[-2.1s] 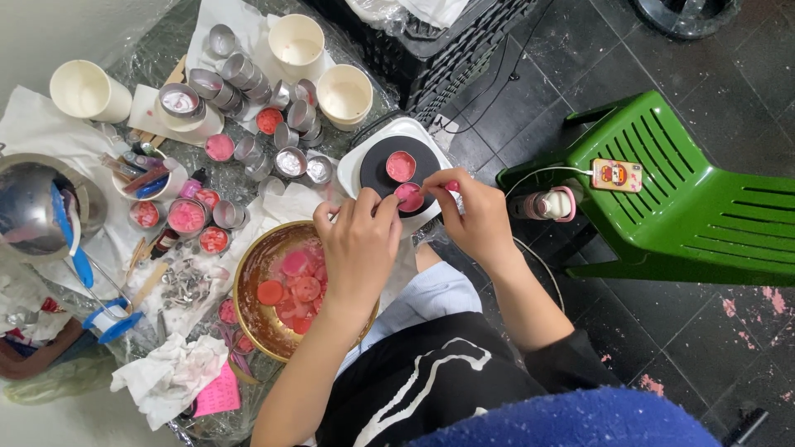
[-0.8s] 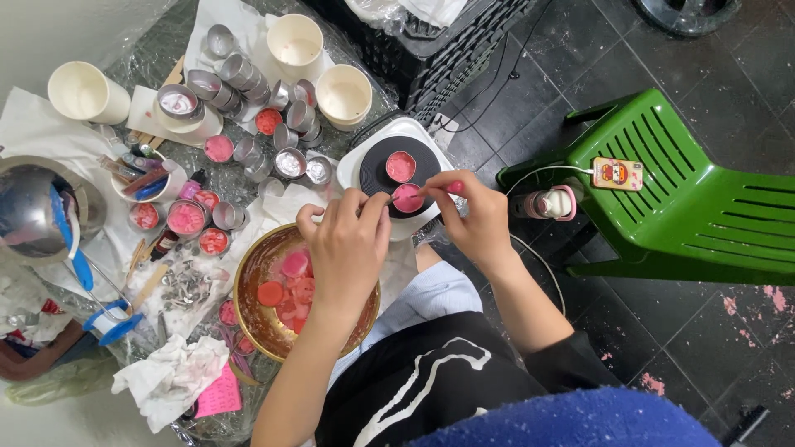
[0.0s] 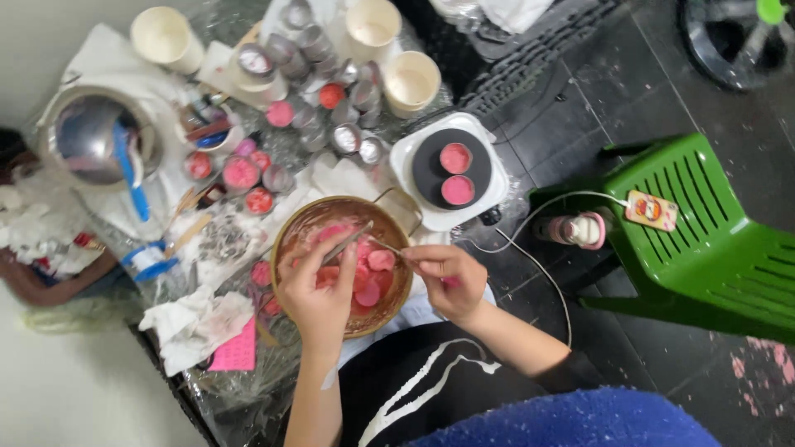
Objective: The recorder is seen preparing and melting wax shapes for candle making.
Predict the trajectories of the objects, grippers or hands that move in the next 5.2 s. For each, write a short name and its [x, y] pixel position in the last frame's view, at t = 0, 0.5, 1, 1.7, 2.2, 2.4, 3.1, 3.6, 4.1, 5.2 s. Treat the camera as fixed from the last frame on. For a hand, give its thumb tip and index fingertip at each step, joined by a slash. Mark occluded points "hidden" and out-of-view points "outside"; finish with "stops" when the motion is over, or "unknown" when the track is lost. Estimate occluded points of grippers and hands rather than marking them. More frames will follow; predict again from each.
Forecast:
pink-handled metal tool: [416, 263] [390, 275] [387, 261] [405, 263] [407, 265] [416, 257] [410, 262] [418, 253] [411, 263] [396, 258]
metal tweezers: [348, 242] [328, 279] [318, 273] [342, 270] [335, 271] [331, 264] [346, 257] [337, 268] [346, 267] [338, 270]
left hand: [353, 249]/[344, 236] [340, 278]/[331, 271] [323, 279]/[313, 272] [343, 276]/[335, 267] [340, 275]/[333, 268] [333, 274]/[326, 268] [347, 273]/[342, 265] [338, 274]/[329, 269] [351, 275]/[344, 267] [341, 277]/[333, 273]
right hand: [415, 261]/[426, 263] [399, 275]/[403, 282] [395, 255]/[404, 258] [405, 259]/[416, 263] [411, 263]/[422, 266] [417, 255]/[429, 259] [415, 260]/[429, 264] [418, 246]/[430, 250] [412, 260]/[430, 264] [393, 259]/[410, 259]

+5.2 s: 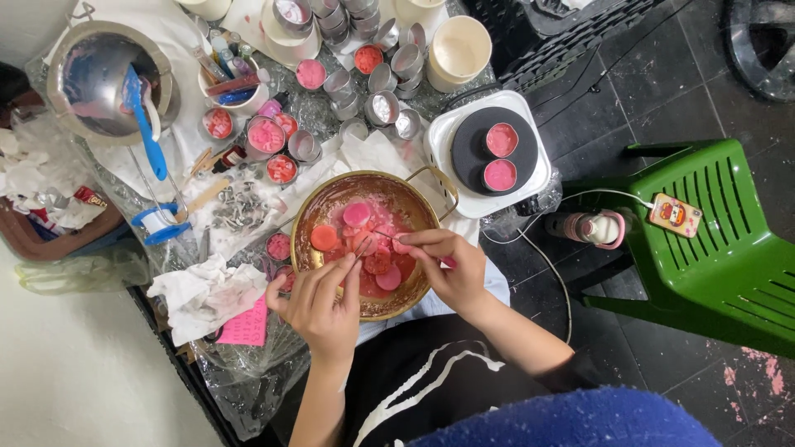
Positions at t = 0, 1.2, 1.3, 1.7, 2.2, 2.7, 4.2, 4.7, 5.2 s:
pink-handled metal tool: [416, 248] [530, 165] [529, 167] [540, 164] [544, 169] [544, 165] [543, 194] stops
right hand: [412, 248]/[431, 250] [525, 158]/[531, 151] [522, 161]/[530, 153] [535, 156]/[542, 150] [538, 158]/[546, 156] [540, 157]/[547, 152] [532, 187]/[543, 181] stops

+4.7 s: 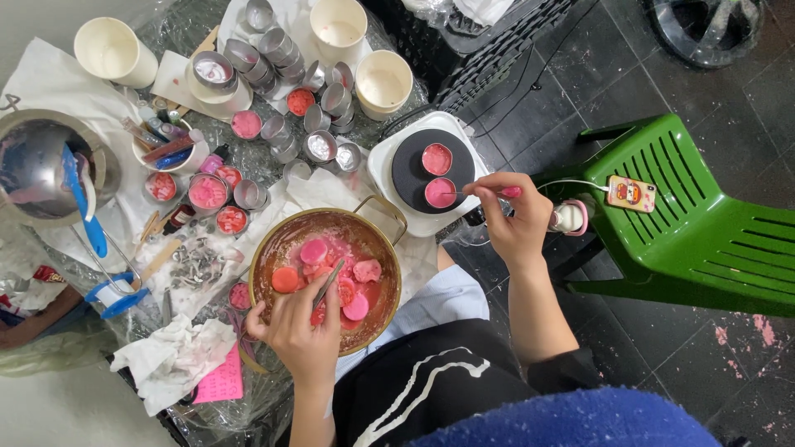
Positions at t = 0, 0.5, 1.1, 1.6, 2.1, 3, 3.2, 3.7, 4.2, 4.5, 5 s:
metal tweezers: [329, 282] [330, 281] [329, 282] [329, 282] [329, 282] [328, 283] [336, 270] [386, 209] [384, 202] stops
left hand: [333, 283]/[324, 276] [335, 284]/[325, 275] [335, 282]/[324, 275] [334, 284]/[325, 277] [334, 284]/[325, 276] [334, 283]/[325, 276] [339, 276]/[331, 267] [418, 212]/[420, 198] [414, 210]/[415, 192] stops

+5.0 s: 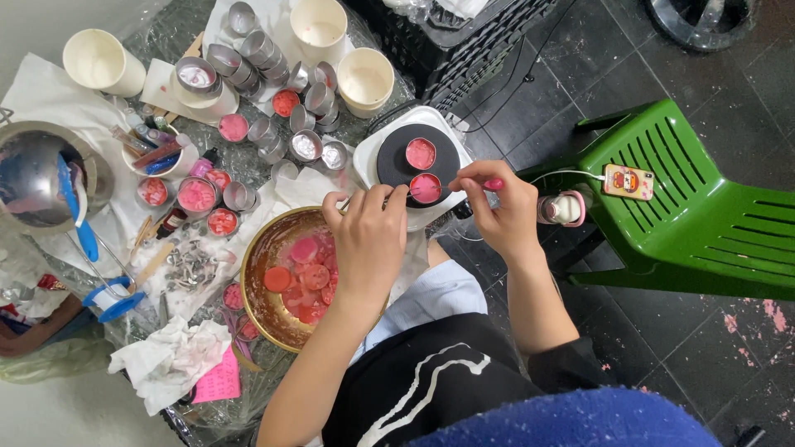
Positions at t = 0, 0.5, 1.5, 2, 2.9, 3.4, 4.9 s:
metal tweezers: [373, 201] [373, 202] [391, 199] [382, 208] [359, 233] stops
left hand: [400, 205]/[402, 189] [399, 204]/[401, 189] [388, 209]/[387, 195] [379, 218]/[377, 204] [359, 236]/[356, 227] stops

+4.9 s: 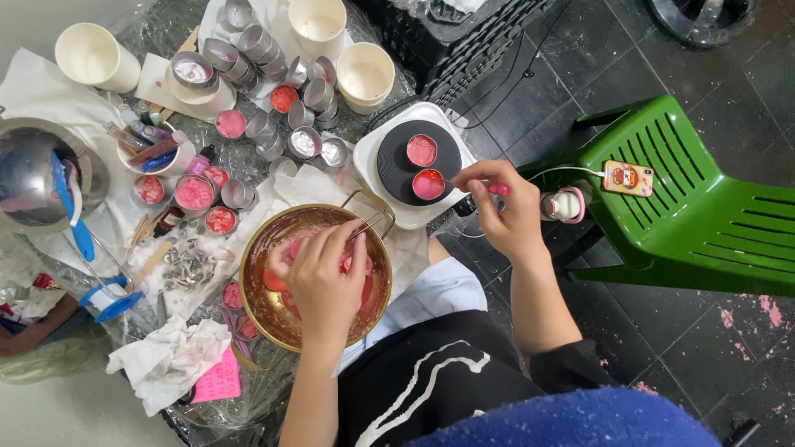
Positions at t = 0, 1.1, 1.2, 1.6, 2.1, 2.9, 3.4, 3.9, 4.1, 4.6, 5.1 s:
pink-handled metal tool: [476, 186] [475, 166] [465, 161] [452, 159] [455, 155] [462, 155] [487, 181] [480, 184] [482, 183] [475, 186] [476, 188]
metal tweezers: [361, 228] [360, 228] [360, 227] [359, 226] [359, 226] [359, 227] [360, 226] [350, 224] [375, 179] [385, 150] [382, 147]
left hand: [360, 233]/[357, 223] [359, 233]/[356, 225] [358, 232]/[355, 224] [358, 232]/[353, 222] [359, 232]/[354, 222] [359, 232]/[354, 224] [359, 232]/[354, 224] [358, 226]/[354, 215] [370, 186]/[365, 175] [396, 159]/[401, 146] [388, 160]/[400, 152]
right hand: [471, 178]/[468, 172] [471, 158]/[467, 153] [460, 152]/[458, 146] [446, 150]/[442, 144] [451, 147]/[450, 139] [456, 145]/[455, 140] [482, 169]/[478, 163] [476, 177]/[473, 172] [479, 175]/[476, 171] [473, 178]/[468, 175] [473, 180]/[468, 175]

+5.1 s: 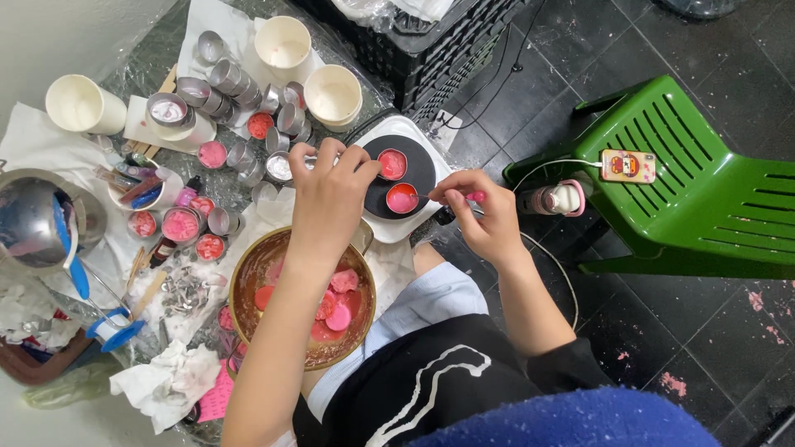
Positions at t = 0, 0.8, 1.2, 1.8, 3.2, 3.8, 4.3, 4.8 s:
pink-handled metal tool: [452, 197] [452, 202] [439, 215] [413, 235] [407, 238] [429, 236] [468, 199] [452, 198]
metal tweezers: [355, 165] [318, 217] [297, 288] [301, 286] [253, 269] [283, 233] [311, 199] [368, 210]
metal tealight tin: [391, 164] [353, 205] [328, 272] [327, 270] [273, 248] [246, 214] [222, 183] [222, 183]
left hand: [362, 177]/[374, 168] [320, 230]/[332, 215] [298, 293]/[297, 282] [299, 292]/[311, 285] [254, 280]/[263, 267] [222, 201]/[224, 190] [308, 215]/[308, 201] [365, 228]/[366, 204]
right hand: [448, 190]/[443, 185] [452, 195]/[446, 192] [441, 208]/[434, 204] [416, 228]/[407, 225] [409, 232]/[399, 229] [426, 229]/[415, 226] [466, 191]/[461, 185] [451, 190]/[448, 186]

